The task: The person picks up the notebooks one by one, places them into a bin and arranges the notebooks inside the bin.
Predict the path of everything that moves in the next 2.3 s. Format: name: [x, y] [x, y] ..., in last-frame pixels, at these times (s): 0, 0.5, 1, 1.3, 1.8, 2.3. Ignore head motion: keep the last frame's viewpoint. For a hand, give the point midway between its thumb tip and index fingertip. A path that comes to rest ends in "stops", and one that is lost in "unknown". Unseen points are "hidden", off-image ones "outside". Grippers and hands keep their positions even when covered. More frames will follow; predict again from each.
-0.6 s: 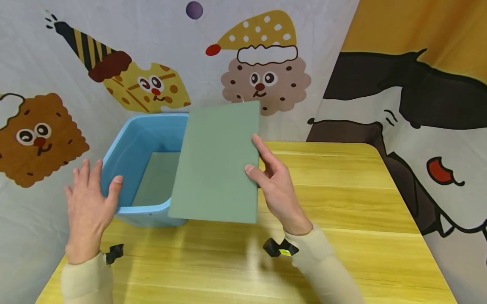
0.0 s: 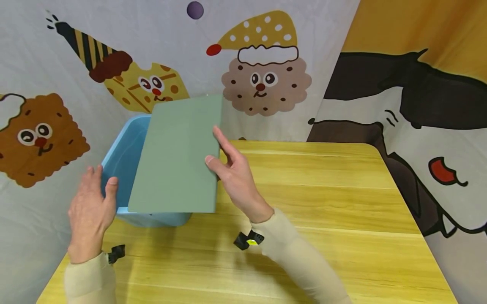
green notebook: [180, 155] [163, 151] [161, 151] [157, 154] [144, 161] [159, 180]
right hand: [210, 142] [192, 137] [187, 136] [177, 138] [160, 146] [178, 147]

